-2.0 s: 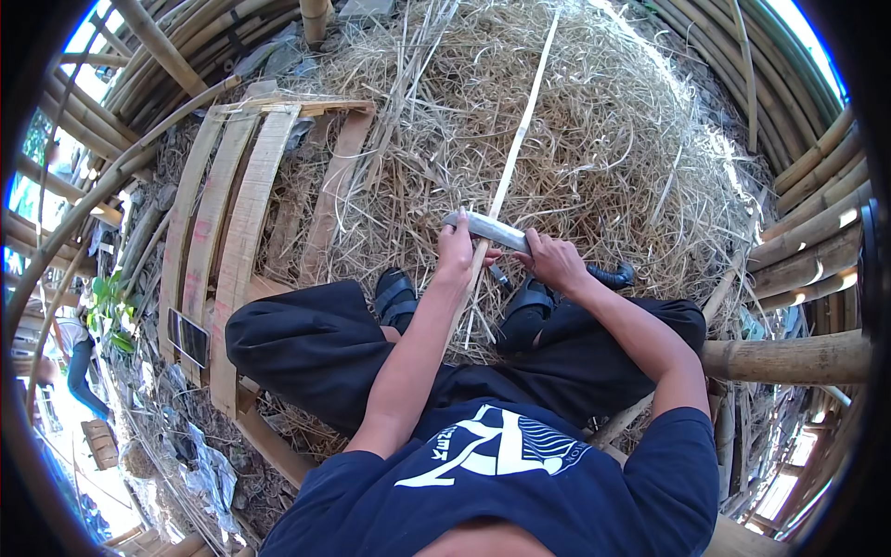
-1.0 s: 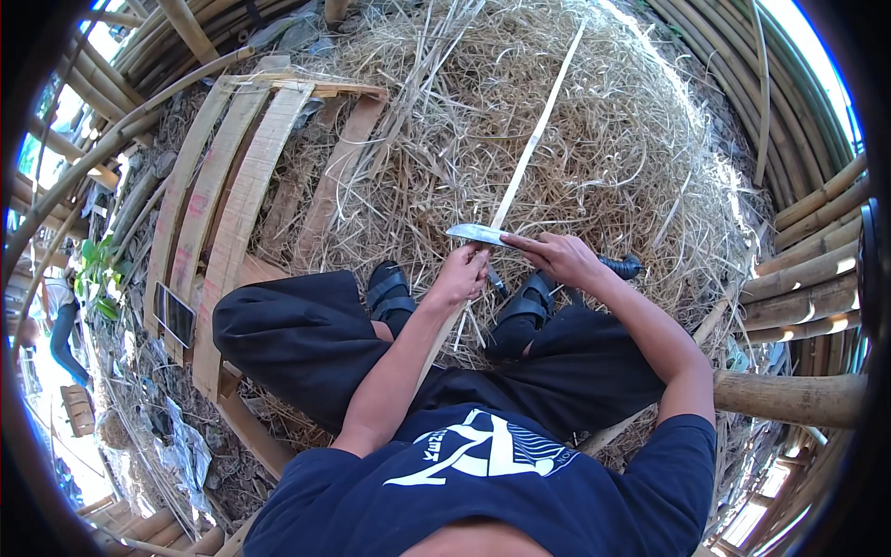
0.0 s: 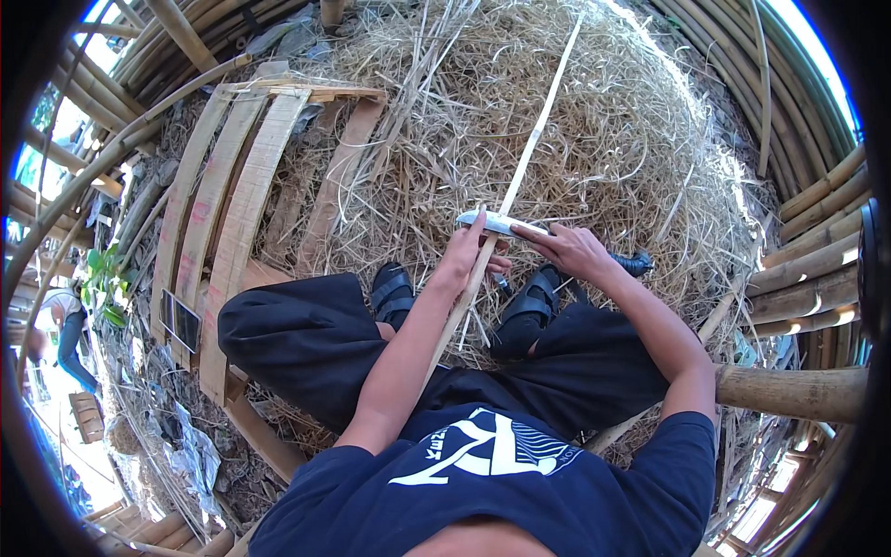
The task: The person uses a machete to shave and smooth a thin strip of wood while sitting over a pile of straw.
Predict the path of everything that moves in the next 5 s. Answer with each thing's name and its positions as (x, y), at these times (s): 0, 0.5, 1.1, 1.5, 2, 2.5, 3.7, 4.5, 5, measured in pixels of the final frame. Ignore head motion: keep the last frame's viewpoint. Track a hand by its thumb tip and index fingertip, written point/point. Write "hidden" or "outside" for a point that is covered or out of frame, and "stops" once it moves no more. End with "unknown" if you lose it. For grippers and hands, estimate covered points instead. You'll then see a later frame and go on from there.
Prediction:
machete with black handle: (537, 235) (538, 241) (546, 240) (539, 237) (562, 205) (503, 238) (494, 249) (556, 191) (504, 255)
long thin bamboo strip: (501, 217) (502, 211) (502, 212) (502, 211) (494, 214) (473, 241) (471, 230) (485, 228) (481, 229)
left hand: (483, 214)/(498, 232) (478, 214)/(494, 228) (477, 214)/(496, 227) (497, 237)/(495, 250) (492, 247)/(497, 251) (475, 259)/(474, 263) (464, 264)/(467, 268) (473, 274)/(473, 277) (464, 272)/(466, 274)
right hand: (536, 250)/(516, 226) (559, 268)/(559, 225) (576, 265)/(601, 260) (566, 256)/(587, 262) (589, 228)/(609, 244) (550, 263)/(574, 268) (536, 273)/(559, 280) (582, 230)/(601, 240) (545, 269)/(564, 263)

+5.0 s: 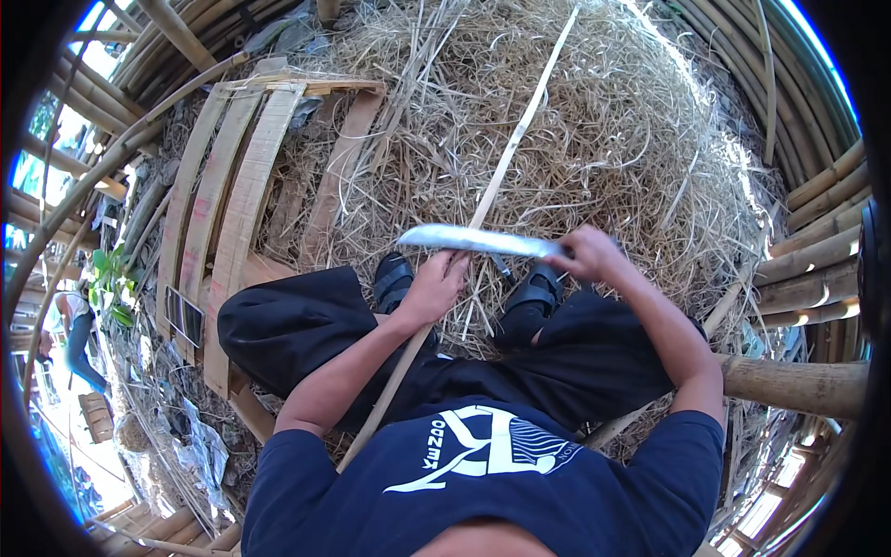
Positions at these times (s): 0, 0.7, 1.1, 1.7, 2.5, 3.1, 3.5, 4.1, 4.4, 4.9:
machete with black handle: (504, 244) (552, 172) (545, 183) (497, 243) (517, 229) (522, 195) (518, 219) (549, 167) (524, 195) (533, 191)
left hand: (463, 261)/(465, 263) (469, 264)/(470, 271) (468, 266)/(466, 274) (468, 262)/(462, 273) (471, 249)/(475, 250) (456, 247)/(468, 238) (467, 250)/(471, 226) (458, 267)/(461, 259) (467, 279)/(474, 256) (458, 264)/(467, 272)
right hand: (545, 257)/(565, 251) (580, 206)/(599, 222) (580, 208)/(599, 223) (539, 259)/(560, 255) (557, 245)/(574, 236) (559, 227)/(576, 240) (558, 239)/(572, 235) (569, 220)/(584, 223) (560, 236)/(576, 234) (569, 232)/(586, 231)

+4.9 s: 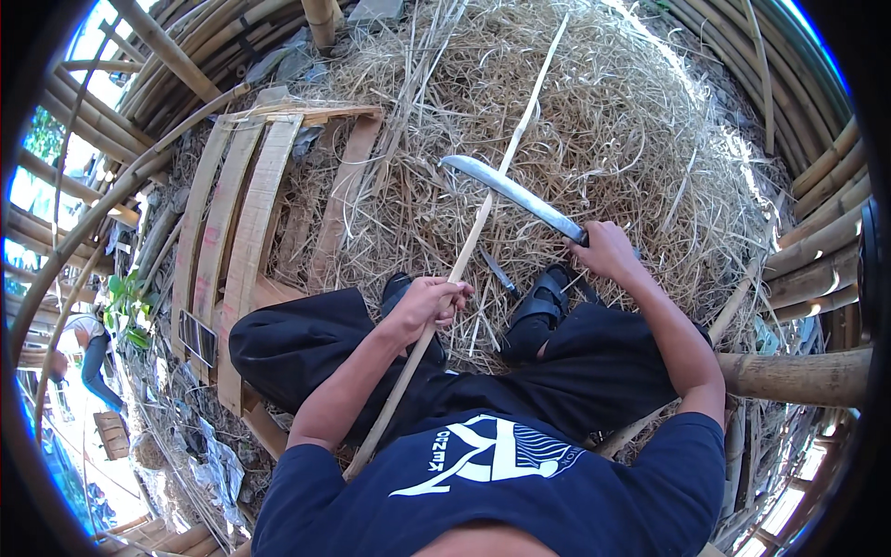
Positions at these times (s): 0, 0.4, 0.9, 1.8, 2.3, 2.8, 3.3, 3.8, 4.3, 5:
machete with black handle: (533, 205) (526, 210) (518, 229) (498, 258) (505, 243) (507, 250) (522, 218) (533, 198) (541, 187) (561, 170)
long thin bamboo strip: (479, 224) (467, 225) (459, 232) (460, 231) (465, 226) (462, 229) (461, 235) (466, 234) (470, 233) (479, 226)
left hand: (460, 281)/(470, 288) (454, 272)/(455, 282) (448, 269)/(439, 277) (446, 271)/(442, 276) (447, 271)/(438, 280) (446, 272)/(436, 280) (449, 277)/(439, 285) (451, 282)/(441, 289) stops
right hand: (570, 243)/(588, 241) (558, 245)/(579, 250) (553, 257)/(577, 256) (542, 269)/(568, 266) (547, 260)/(568, 255) (553, 257)/(578, 251) (563, 233)/(587, 241) (569, 222)/(591, 234) (573, 221)/(596, 229) (581, 204)/(601, 220)

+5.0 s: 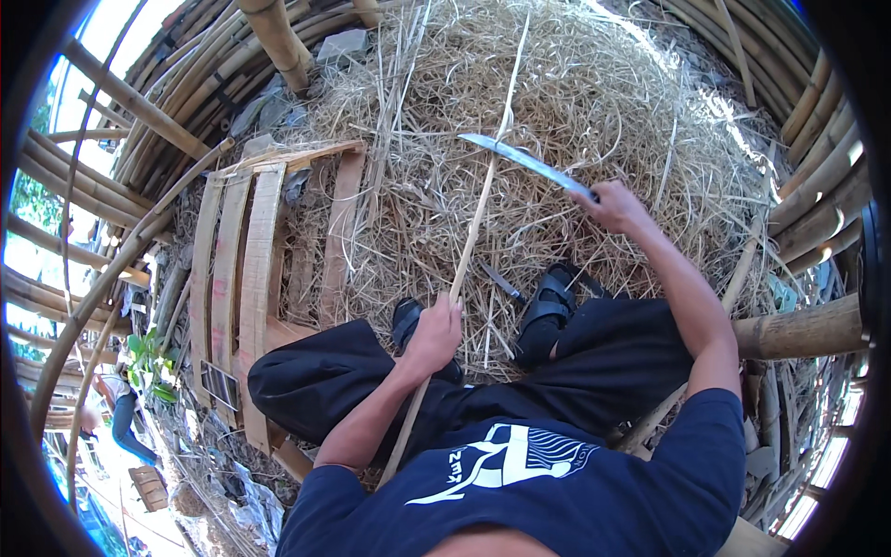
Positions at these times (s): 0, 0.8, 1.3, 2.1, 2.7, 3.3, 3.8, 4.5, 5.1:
machete with black handle: (544, 170) (503, 236) (544, 173) (562, 168) (563, 161) (493, 260) (510, 242) (521, 228) (505, 249)
left hand: (457, 304)/(449, 309) (450, 303)/(442, 309) (461, 307)/(452, 313) (452, 298)/(444, 307) (453, 288)/(457, 291) (454, 292)/(459, 294) (456, 278)/(455, 289) (461, 279)/(459, 288) (457, 276)/(459, 283)
right hand: (570, 200)/(594, 211) (546, 251)/(564, 245) (567, 201)/(587, 213) (584, 192)/(604, 212) (577, 192)/(597, 228) (535, 278)/(554, 269) (548, 263)/(567, 259) (559, 248)/(577, 241) (547, 260)/(570, 252)

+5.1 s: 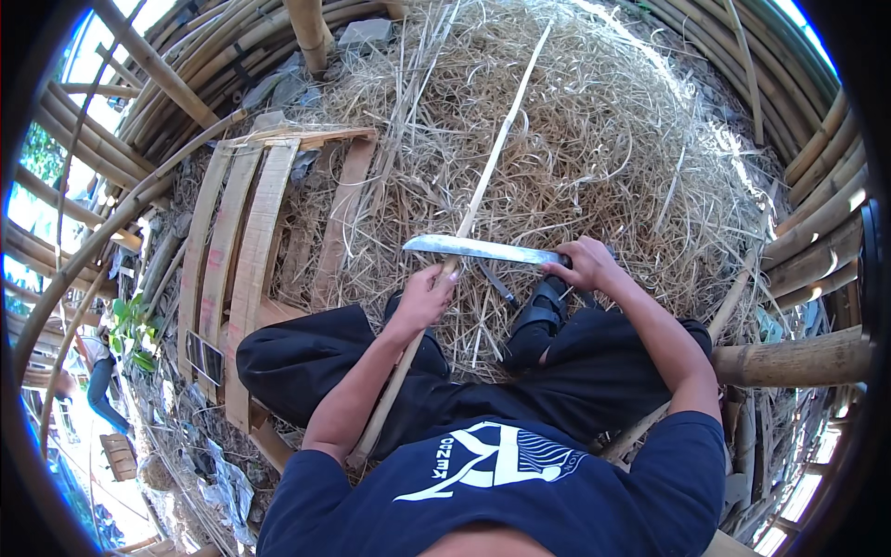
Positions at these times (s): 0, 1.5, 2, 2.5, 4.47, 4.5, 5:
machete with black handle: (505, 252) (501, 250) (575, 181) (495, 255) (481, 269) (482, 270) (521, 236)
right hand: (545, 267)/(567, 263) (547, 269)/(561, 268) (597, 215)/(606, 232) (538, 281)/(553, 282) (550, 290)/(550, 280) (550, 290)/(551, 280) (578, 260)/(576, 254)

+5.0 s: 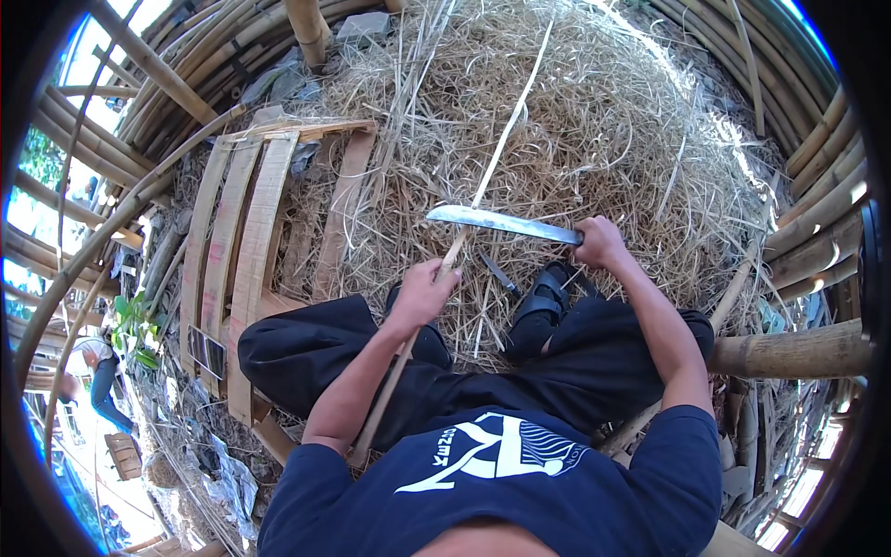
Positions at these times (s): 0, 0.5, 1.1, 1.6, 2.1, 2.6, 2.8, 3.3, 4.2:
machete with black handle: (522, 226) (496, 253) (532, 220) (512, 227) (495, 252) (527, 220) (525, 212) (625, 179) (510, 252)
long thin bamboo strip: (466, 228) (455, 226) (461, 225) (445, 222) (456, 228) (472, 231) (468, 230) (455, 224) (459, 228)
left hand: (461, 272)/(452, 281) (454, 267)/(450, 271) (457, 266)/(448, 278) (445, 259)/(439, 272) (453, 265)/(446, 268) (463, 278)/(451, 287) (458, 279)/(446, 288) (429, 286)/(433, 300) (445, 285)/(446, 260)
right hand: (580, 249)/(577, 243) (562, 269)/(558, 259) (586, 240)/(585, 234) (568, 258)/(567, 251) (558, 268)/(553, 257) (584, 235)/(585, 231) (584, 228)/(584, 220) (625, 189)/(629, 197) (570, 291)/(574, 283)

